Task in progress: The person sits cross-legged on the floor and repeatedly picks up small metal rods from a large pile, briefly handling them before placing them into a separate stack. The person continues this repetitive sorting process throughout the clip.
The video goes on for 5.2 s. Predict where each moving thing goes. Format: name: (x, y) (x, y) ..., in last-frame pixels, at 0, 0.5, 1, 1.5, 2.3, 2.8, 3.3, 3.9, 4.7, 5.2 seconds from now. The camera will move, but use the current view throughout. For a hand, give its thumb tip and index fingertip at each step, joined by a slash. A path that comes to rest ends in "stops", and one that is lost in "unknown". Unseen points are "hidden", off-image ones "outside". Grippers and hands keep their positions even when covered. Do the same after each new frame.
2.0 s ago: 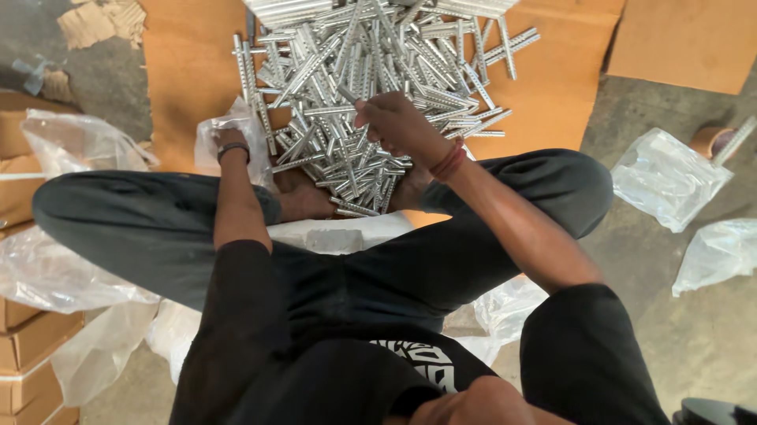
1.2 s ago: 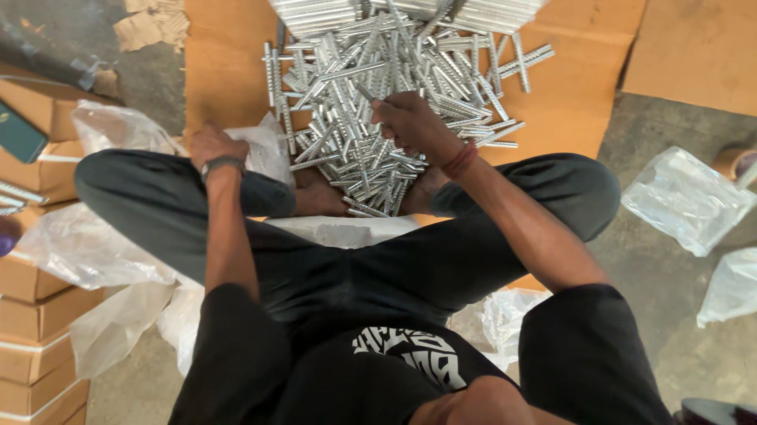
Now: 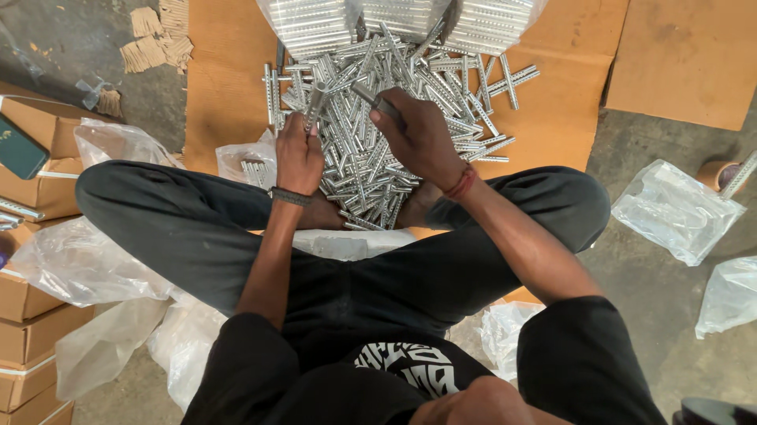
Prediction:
dark-handled metal tool: (374, 100) (376, 122) (397, 127) (410, 101) (384, 117) (377, 112) (366, 126) (354, 90) (413, 101) (402, 94)
small clear plastic bag: (246, 163) (246, 163) (246, 163) (246, 163) (262, 166) (237, 147) (213, 139) (213, 139) (213, 139) (233, 145)
perforated metal rod: (315, 109) (325, 131) (352, 127) hidden hidden hidden hidden hidden hidden hidden
perforated metal rod: hidden hidden hidden hidden hidden hidden (222, 119) (311, 91) (296, 128) hidden
left hand: (310, 133)/(311, 125) (320, 140)/(312, 128) (341, 136)/(334, 135) (327, 137)/(313, 125) (266, 168)/(264, 169) (222, 143)/(215, 142) (230, 147)/(238, 132) (310, 135)/(303, 124) (301, 123)/(291, 127) (194, 116)/(197, 112)
right hand: (372, 117)/(379, 112) (387, 132)/(393, 127) (412, 131)/(425, 131) (413, 109)/(428, 107) (395, 130)/(405, 122) (386, 123)/(400, 115) (376, 135)/(385, 129) (359, 109)/(363, 93) (410, 105)/(417, 108) (401, 102)/(419, 106)

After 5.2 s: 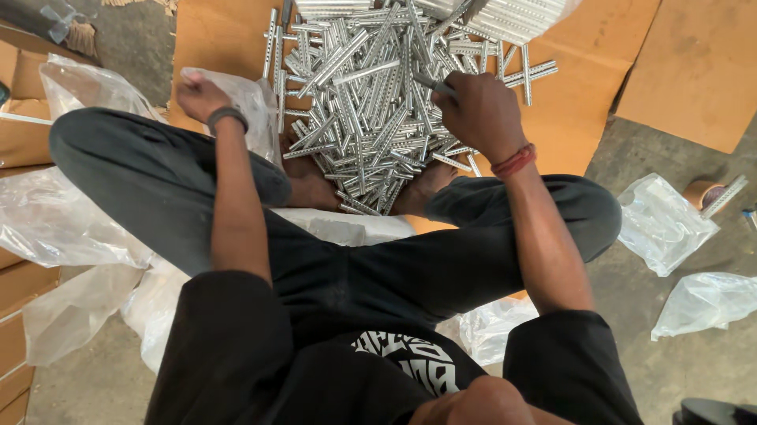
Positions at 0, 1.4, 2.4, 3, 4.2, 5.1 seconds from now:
dark-handled metal tool: (435, 86) (386, 110) (390, 104) (407, 113) (412, 89) (372, 160)
perforated metal rod: hidden (273, 60) (339, 107) (367, 117) hidden hidden
left hand: (198, 75)/(202, 71) (296, 89)/(297, 70) (345, 111)/(341, 99) (371, 115)/(352, 128) (255, 106)/(248, 104) (222, 78)/(248, 76)
right hand: (433, 95)/(451, 101) (392, 125)/(400, 115) (405, 116)/(407, 103) (418, 120)/(426, 114) (424, 95)/(423, 91) (362, 163)/(371, 156)

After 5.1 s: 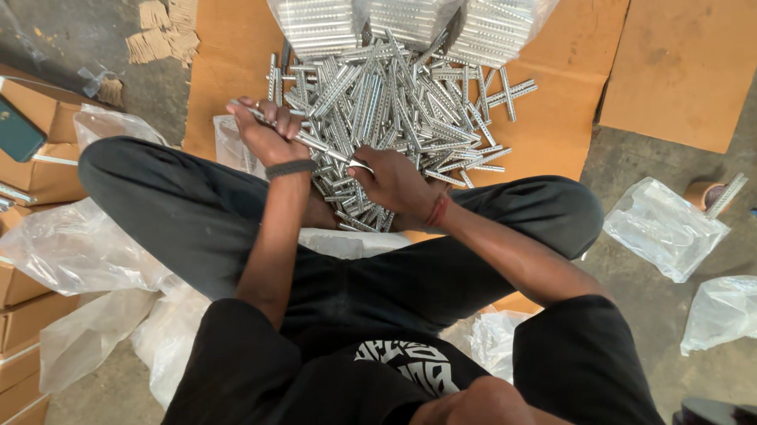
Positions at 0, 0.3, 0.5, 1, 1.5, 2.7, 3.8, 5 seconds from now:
dark-handled metal tool: (360, 168) (358, 159) (364, 179) (360, 181) (347, 175) (378, 106) (367, 156) (353, 162)
small clear plastic bag: (234, 144) (234, 144) (234, 144) (234, 144) (268, 155) (255, 148) (255, 148) (264, 163)
perforated metal rod: (296, 133) (301, 129) (305, 122) (281, 81) hidden hidden hidden hidden
perforated metal rod: hidden hidden hidden hidden hidden (360, 127) (326, 92) hidden
left hand: (227, 108)/(250, 105) (243, 108)/(270, 105) (254, 84)/(282, 93) (289, 89)/(273, 73) (276, 158)/(270, 159) (361, 178)/(364, 147) (321, 87)/(338, 94) (277, 171)/(273, 171)
right hand: (349, 171)/(358, 165) (351, 167)/(359, 158) (363, 163)/(358, 187) (359, 182)/(362, 200) (348, 179)/(353, 190) (366, 121)/(370, 130) (366, 139)/(368, 163) (348, 164)/(356, 186)

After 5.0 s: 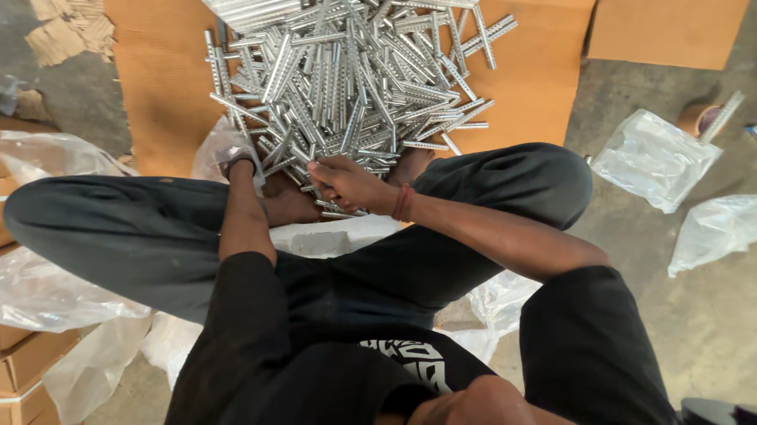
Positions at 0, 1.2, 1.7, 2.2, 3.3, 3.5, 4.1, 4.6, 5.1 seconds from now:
dark-handled metal tool: (315, 161) (297, 134) (304, 80) (290, 152) (284, 152) (294, 152) (288, 115) (291, 102) (334, 12)
small clear plastic bag: (227, 153) (212, 161) (212, 161) (212, 161) (216, 151) (214, 151) (163, 119) stops
perforated metal rod: hidden (188, 88) outside (266, 94) hidden hidden hidden hidden hidden
perforated metal rod: hidden hidden hidden hidden hidden hidden (158, 82) (235, 25) (293, 43)
left hand: (242, 159)/(239, 160) (207, 120)/(211, 105) (268, 42)/(249, 14) (261, 40)/(266, 50) (226, 157)/(223, 157) (230, 158)/(226, 156) (139, 69)/(127, 69) (254, 60)/(261, 40) (282, 63)/(300, 72)
right hand: (309, 164)/(324, 186) (299, 138)/(316, 161) (314, 96)/(335, 108) (287, 137)/(295, 169) (288, 159)/(298, 183) (295, 159)/(303, 183) (289, 119)/(299, 146) (291, 111)/(313, 124) (339, 30)/(345, 7)

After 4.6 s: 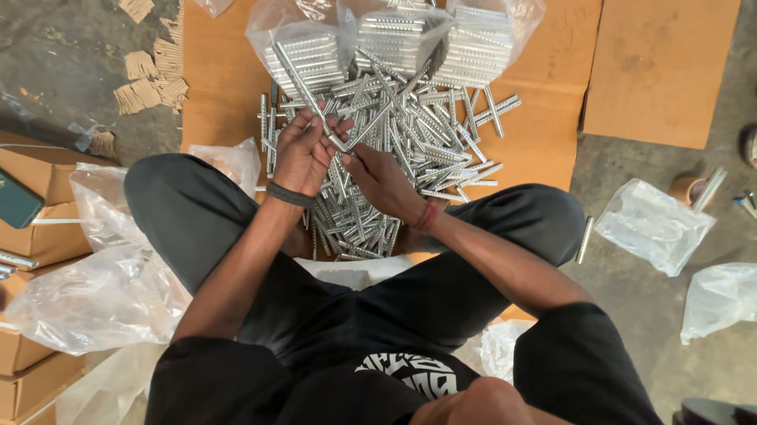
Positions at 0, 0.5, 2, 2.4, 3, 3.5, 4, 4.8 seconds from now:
dark-handled metal tool: (347, 153) (394, 90) (414, 113) (393, 122) (376, 123) (366, 122) (372, 120) (323, 101)
small clear plastic bag: (227, 164) (227, 164) (227, 164) (227, 164) (205, 208) (162, 192) (175, 228) (155, 235)
perforated metal rod: (307, 94) (351, 109) hidden hidden hidden hidden hidden hidden
left hand: (318, 120)/(325, 106) (341, 124)/(352, 131) (128, 136)/(113, 126) (248, 192)/(248, 194) (261, 182)/(257, 187) (168, 207)/(160, 215) (159, 184)/(145, 197) (203, 11)/(244, 44)
right hand: (346, 160)/(360, 171) (397, 103)/(402, 88) (419, 123)/(433, 121) (401, 131)/(411, 128) (384, 131)/(394, 128) (379, 129)/(391, 129) (377, 128)/(390, 123) (337, 119)/(337, 127)

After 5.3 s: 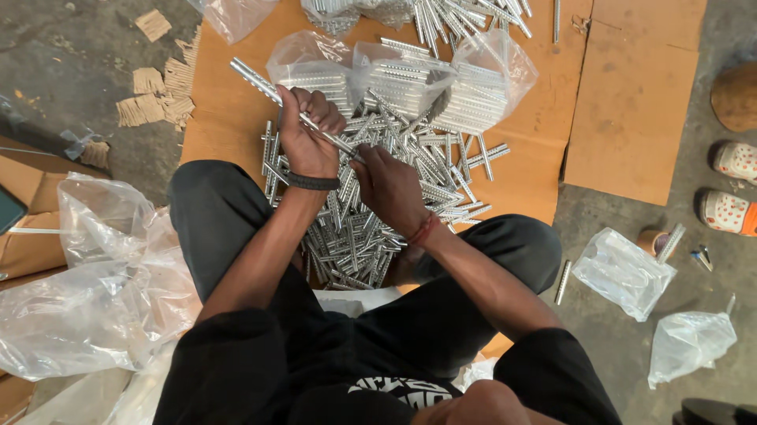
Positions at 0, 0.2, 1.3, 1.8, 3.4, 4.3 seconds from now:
dark-handled metal tool: (356, 157) (355, 158) hidden (416, 138) (491, 97) (477, 98)
small clear plastic bag: (160, 254) (160, 254) (160, 254) (191, 235) hidden hidden
perforated metal rod: (284, 104) (305, 109) hidden hidden hidden hidden
clear bag packed with metal rods: (329, 12) (329, 12) (329, 12) (329, 12) (337, 2) (214, 64)
left hand: (278, 88)/(304, 110) (300, 92)/(322, 123) (391, 169)/(382, 149) (224, 217)/(218, 222) (312, 2)/outside (178, 84)/(154, 70)
right hand: (357, 167)/(361, 158) (355, 160)/(356, 166) (423, 124)/(415, 142) (417, 124)/(413, 142) (499, 93)/(479, 109) (484, 90)/(467, 103)

